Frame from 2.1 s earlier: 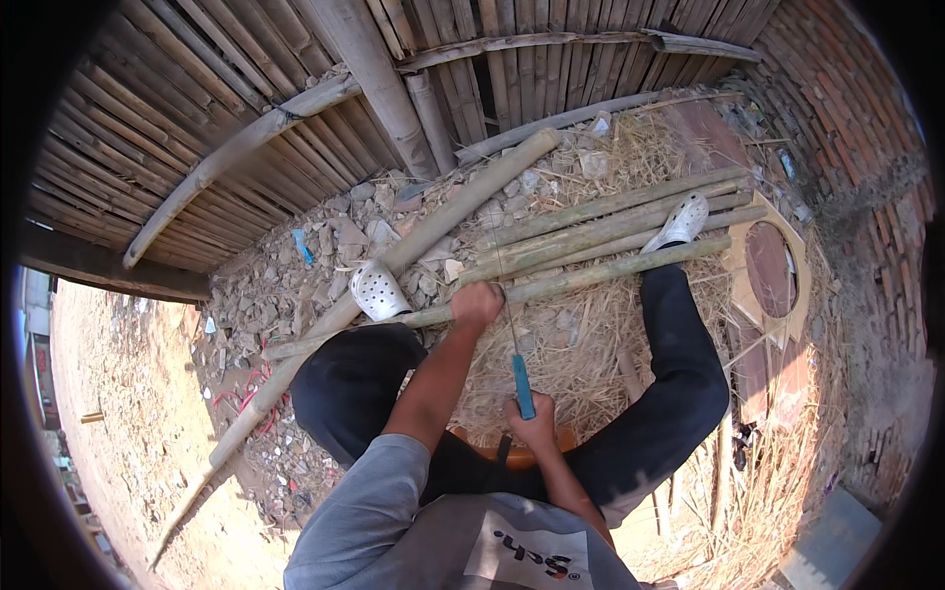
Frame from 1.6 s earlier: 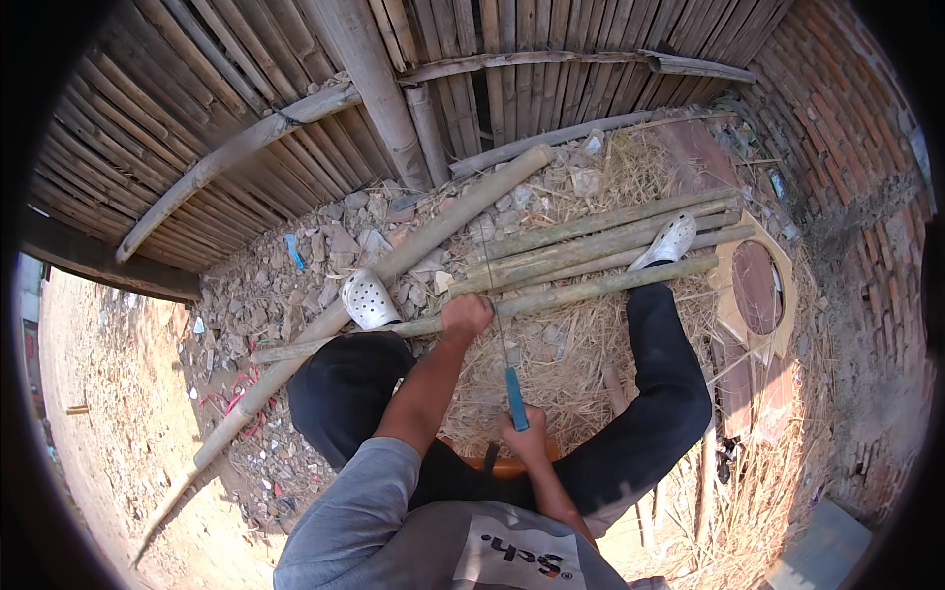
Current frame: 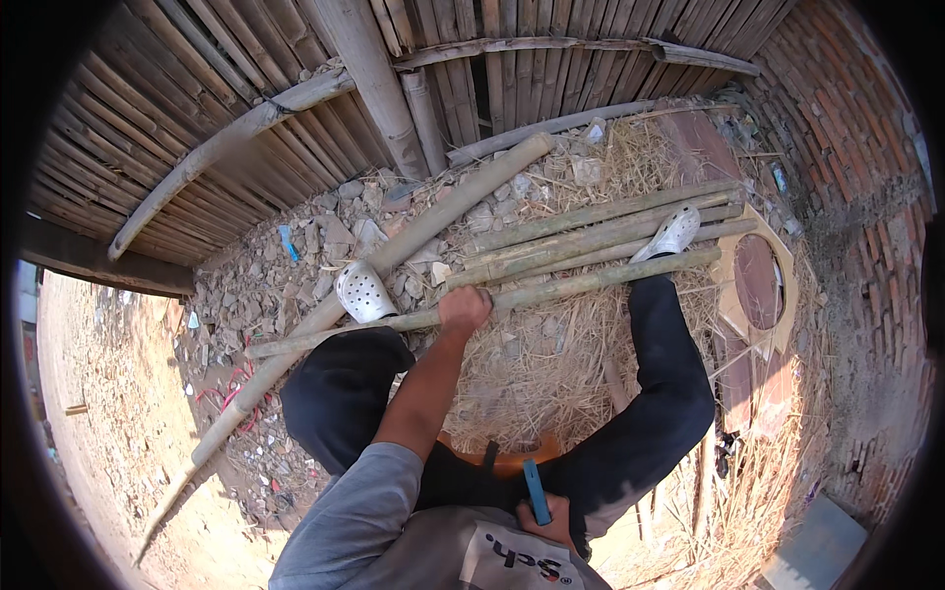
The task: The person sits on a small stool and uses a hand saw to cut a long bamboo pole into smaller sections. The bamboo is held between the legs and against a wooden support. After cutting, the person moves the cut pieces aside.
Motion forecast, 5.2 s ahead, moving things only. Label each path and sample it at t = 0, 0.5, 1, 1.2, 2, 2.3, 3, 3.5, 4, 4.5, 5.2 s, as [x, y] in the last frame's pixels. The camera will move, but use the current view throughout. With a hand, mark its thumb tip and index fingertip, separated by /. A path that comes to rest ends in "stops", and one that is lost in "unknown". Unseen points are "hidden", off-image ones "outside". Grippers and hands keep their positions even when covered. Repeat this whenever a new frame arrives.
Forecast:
hand saw with teal handle: [521, 432] [525, 410] [521, 383] [513, 356] [513, 372] [526, 423] [508, 363] [503, 345] [511, 359] [516, 374] [518, 398]
right hand: [518, 504]/[528, 512] [526, 481]/[537, 493] [521, 458]/[529, 465] [509, 429]/[522, 441] [508, 442]/[517, 451] [527, 487]/[537, 499] [503, 433]/[513, 442] [497, 407]/[503, 416] [506, 427]/[519, 442] [514, 444]/[523, 454] [514, 469]/[525, 479]

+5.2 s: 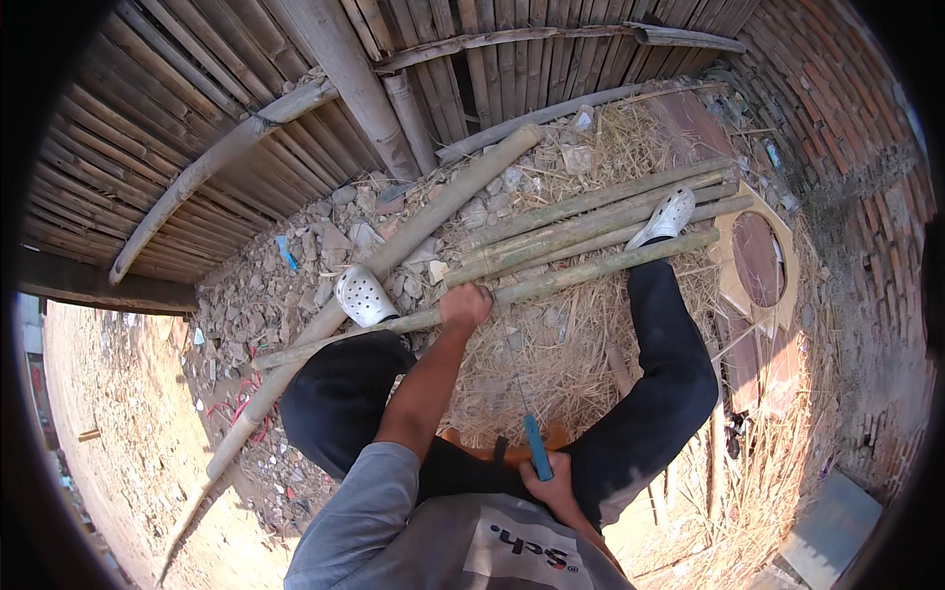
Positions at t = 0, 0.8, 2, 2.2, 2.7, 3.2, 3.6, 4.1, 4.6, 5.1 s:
hand saw with teal handle: [521, 391] [527, 414] [510, 349] [524, 381] [525, 390] [520, 372] [507, 334] [516, 328] [506, 316] [518, 315]
left hand: [482, 289]/[472, 300] [483, 287]/[473, 298] [485, 288]/[476, 298] [480, 287]/[471, 300] [481, 286]/[473, 298] [485, 287]/[476, 299] [486, 290]/[477, 303] [492, 296]/[484, 307] [480, 316]/[473, 303] [476, 319]/[465, 307]
right hand: [522, 462]/[533, 471] [529, 490]/[546, 500] [510, 419]/[520, 425] [532, 454]/[544, 465] [533, 464]/[542, 475] [527, 447]/[538, 455] [511, 398]/[522, 407] [524, 395]/[529, 403] [518, 388]/[524, 395] [536, 395]/[541, 402]

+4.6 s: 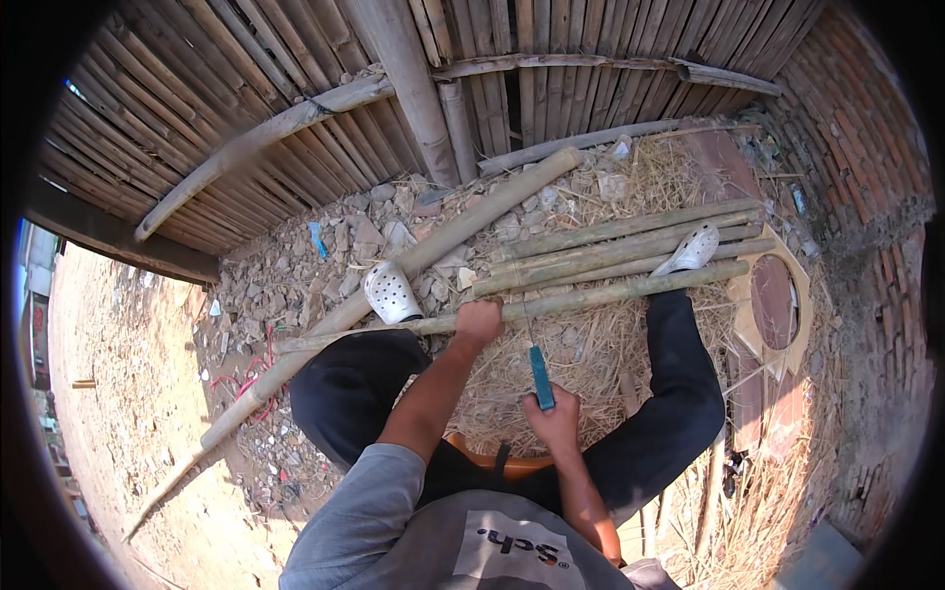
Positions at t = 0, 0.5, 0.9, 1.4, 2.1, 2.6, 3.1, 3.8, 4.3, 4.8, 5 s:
hand saw with teal handle: [530, 327] [542, 328] [533, 371] [534, 381] [538, 422] [533, 385] [532, 352] [540, 424] [535, 399] [532, 369] [535, 397]
right hand: [533, 399]/[538, 406] [550, 407]/[553, 414] [533, 443]/[541, 453] [527, 454]/[537, 468] [533, 497]/[541, 507] [527, 452]/[535, 463] [526, 417]/[531, 426] [538, 492]/[546, 503] [529, 468]/[538, 480] [526, 435]/[534, 445] [530, 474]/[537, 481]

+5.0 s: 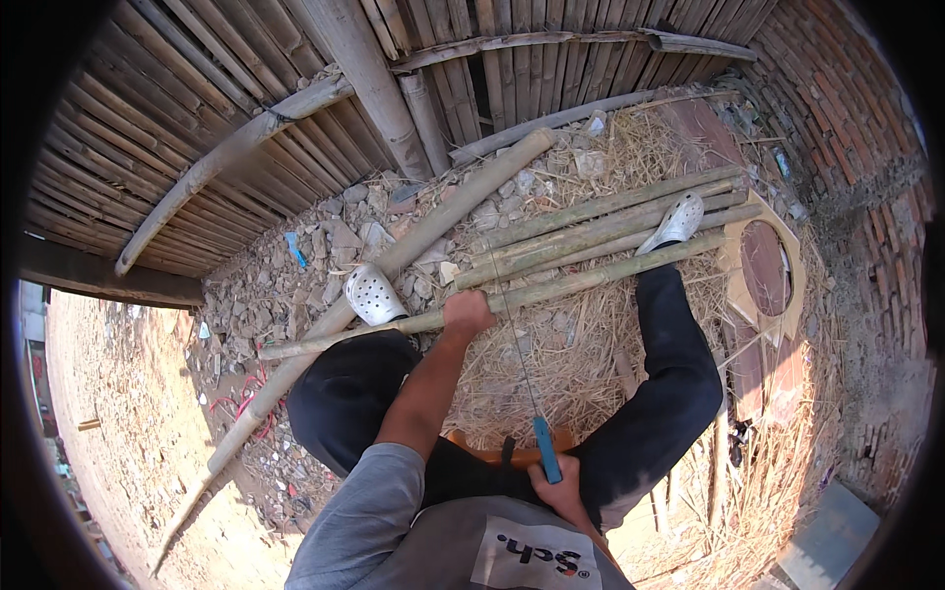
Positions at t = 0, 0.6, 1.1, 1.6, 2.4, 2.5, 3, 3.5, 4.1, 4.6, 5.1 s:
hand saw with teal handle: [530, 388] [529, 384] [526, 354] [528, 398] [536, 372] [533, 374] [530, 368] [531, 387] [517, 347] [525, 384] [521, 371]
right hand: [533, 466]/[541, 473] [532, 451]/[543, 463] [530, 420]/[538, 432] [528, 472]/[538, 479] [549, 449]/[558, 458] [547, 449]/[556, 458] [539, 440]/[545, 451] [534, 454]/[543, 466] [519, 421]/[528, 433] [525, 447]/[532, 458] [523, 428]/[531, 439]

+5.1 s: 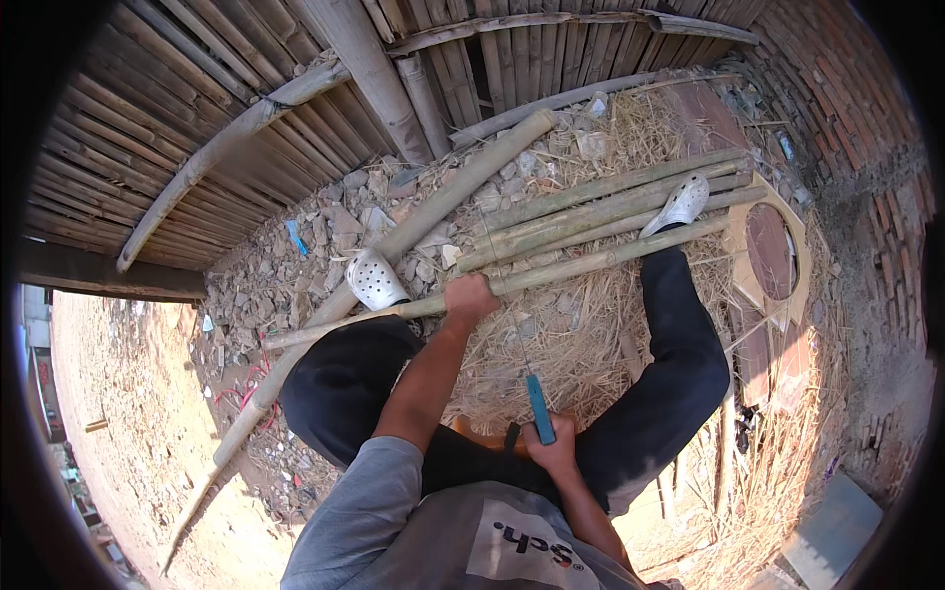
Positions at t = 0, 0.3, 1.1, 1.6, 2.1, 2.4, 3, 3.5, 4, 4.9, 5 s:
hand saw with teal handle: [524, 354] [523, 359] [528, 378] [519, 348] [517, 309] [529, 362] [517, 310] [519, 337] [531, 384] [540, 390] [532, 349]
right hand: [528, 412]/[536, 424] [525, 425]/[533, 438] [524, 439]/[533, 446] [519, 414]/[527, 421] [515, 392]/[523, 401] [530, 426]/[537, 432] [516, 393]/[524, 401] [520, 419]/[528, 426] [532, 447]/[541, 453] [544, 456]/[554, 465] [536, 420]/[546, 430]

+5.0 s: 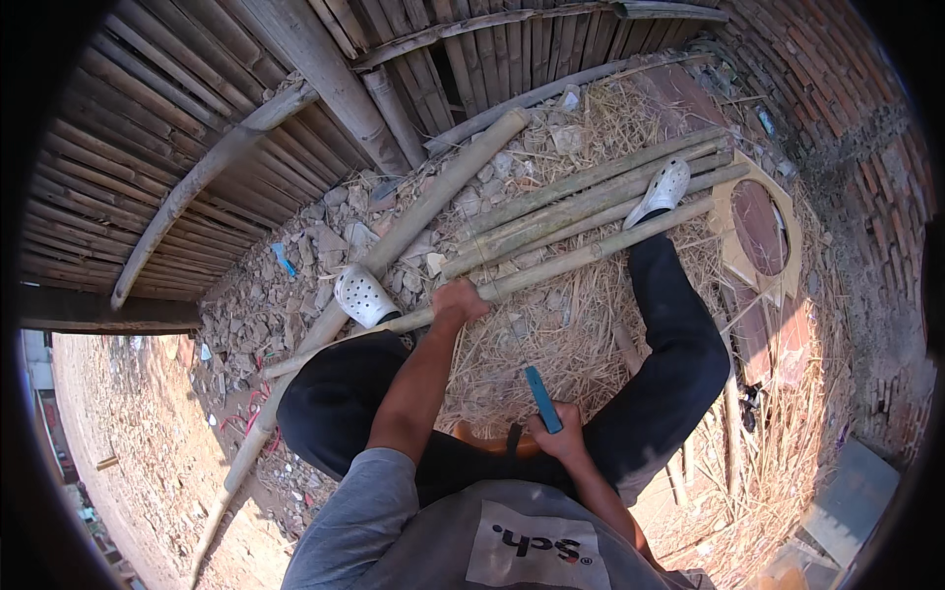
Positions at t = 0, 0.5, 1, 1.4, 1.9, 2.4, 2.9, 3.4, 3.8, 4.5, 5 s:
hand saw with teal handle: [521, 350] [512, 322] [501, 327] [501, 320] [518, 361] [529, 358] [534, 299] [536, 364] [528, 368] [521, 364] [529, 387]
right hand: [532, 420]/[544, 429] [521, 404]/[532, 415] [512, 411]/[520, 418] [511, 398]/[523, 408] [541, 437]/[554, 444] [548, 436]/[554, 441] [551, 384]/[565, 393] [556, 448]/[563, 453] [550, 447]/[552, 451] [542, 440]/[548, 449] [539, 454]/[544, 457]

